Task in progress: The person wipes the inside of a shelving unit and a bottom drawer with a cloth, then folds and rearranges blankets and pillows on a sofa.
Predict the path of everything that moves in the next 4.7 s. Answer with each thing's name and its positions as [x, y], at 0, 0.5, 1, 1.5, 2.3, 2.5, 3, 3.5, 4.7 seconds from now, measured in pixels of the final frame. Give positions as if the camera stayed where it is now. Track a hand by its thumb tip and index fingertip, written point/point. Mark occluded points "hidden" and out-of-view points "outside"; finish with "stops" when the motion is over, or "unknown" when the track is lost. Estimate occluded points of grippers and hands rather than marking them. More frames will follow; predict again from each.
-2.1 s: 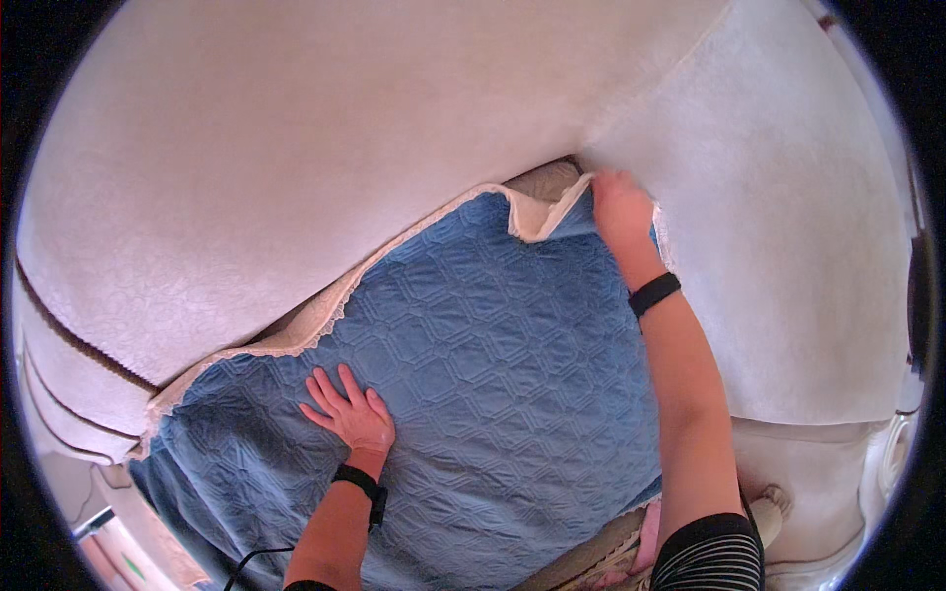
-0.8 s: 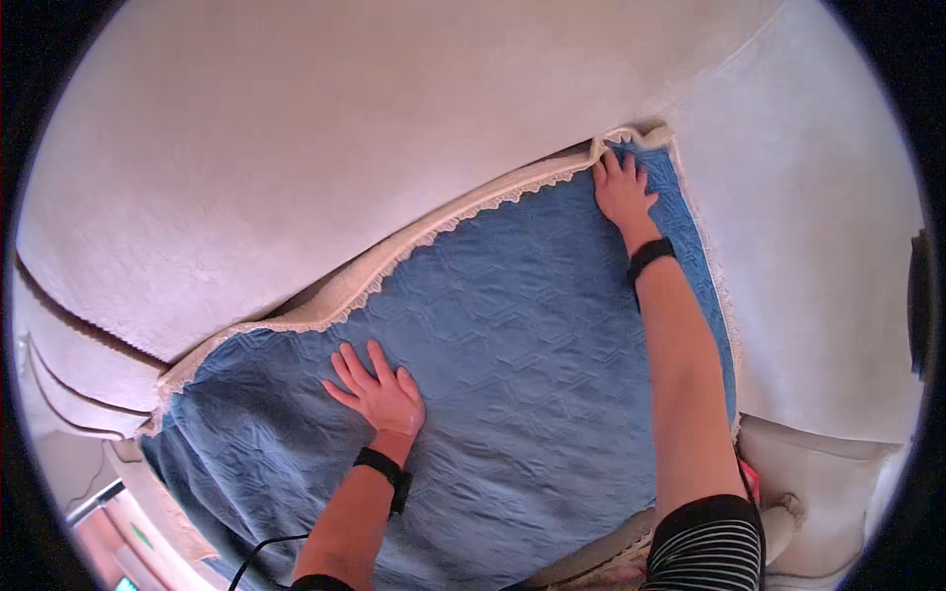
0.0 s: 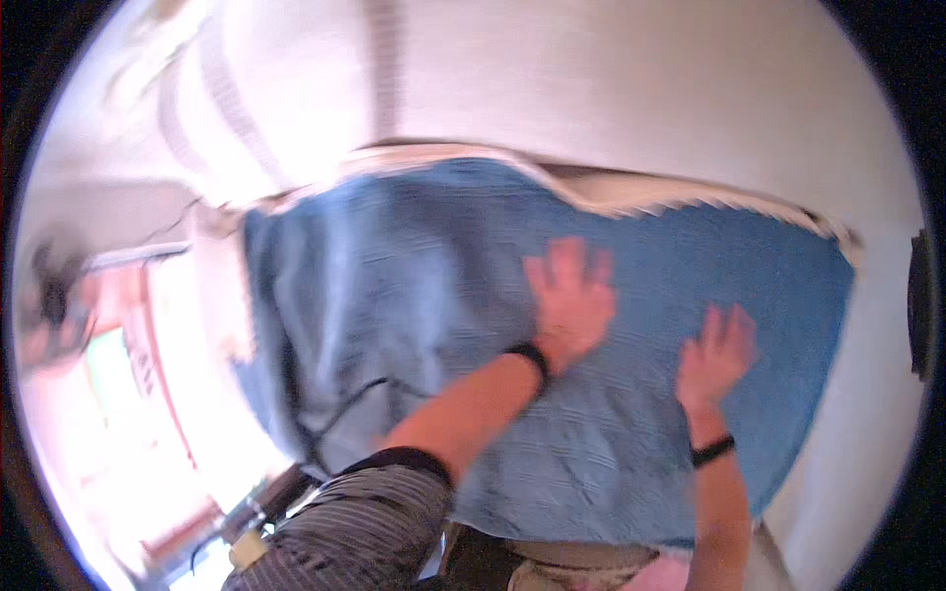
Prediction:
blue quilted sofa cover: [495, 347] [495, 347] [495, 347] [495, 347] [505, 316] [524, 312] [548, 332] [538, 343] [511, 328]
left hand: [617, 299]/[611, 260] [527, 369]/[521, 328] [377, 396]/[362, 364] [282, 374]/[261, 362] [295, 347]/[272, 340] [299, 345]/[279, 338] [308, 356]/[290, 347] [265, 339]/[253, 325] [254, 324]/[254, 319]
right hand: [702, 344]/[726, 311] [745, 334]/[750, 308] [517, 328]/[536, 305] [480, 339]/[507, 317] [500, 335]/[521, 312] [507, 336]/[525, 314] [359, 330]/[366, 327] [373, 331]/[383, 328] [355, 321]/[364, 321]

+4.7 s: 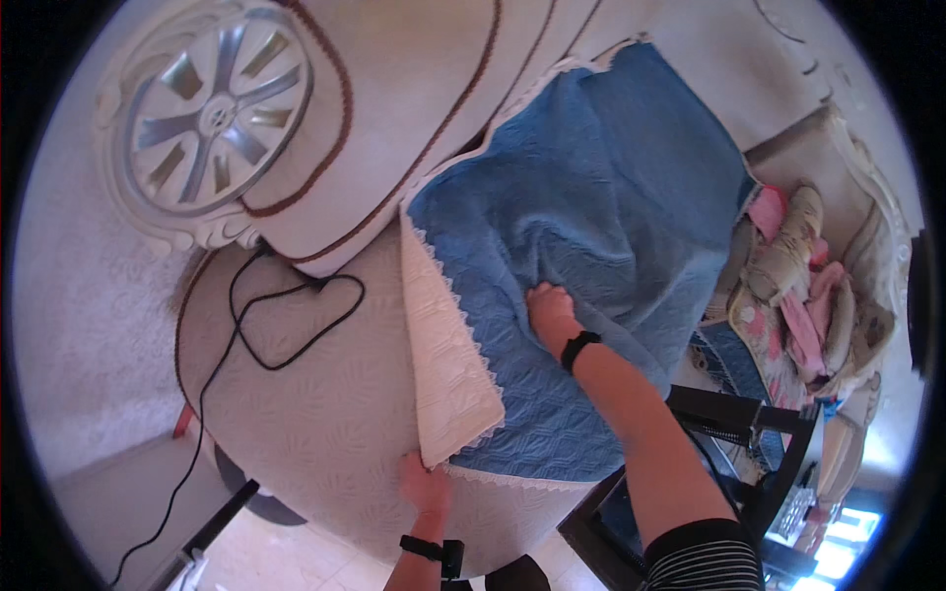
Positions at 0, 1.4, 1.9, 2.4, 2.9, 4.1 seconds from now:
blue quilted sofa cover: [569, 266] [556, 308] [559, 303] [540, 325] [488, 339] [478, 336]
black power cord: [288, 310] [288, 310] [288, 310] [288, 310] [288, 310] [263, 277]
left hand: [441, 461]/[434, 456] [278, 442]/[282, 431] [249, 407]/[251, 398] [255, 419]/[257, 413] [254, 423]/[257, 412] [253, 310]/[246, 304]
right hand: [543, 304]/[546, 298] [530, 539]/[547, 531] [462, 572]/[474, 570] outside/[479, 590] [459, 511]/[460, 504] [424, 423]/[417, 397]

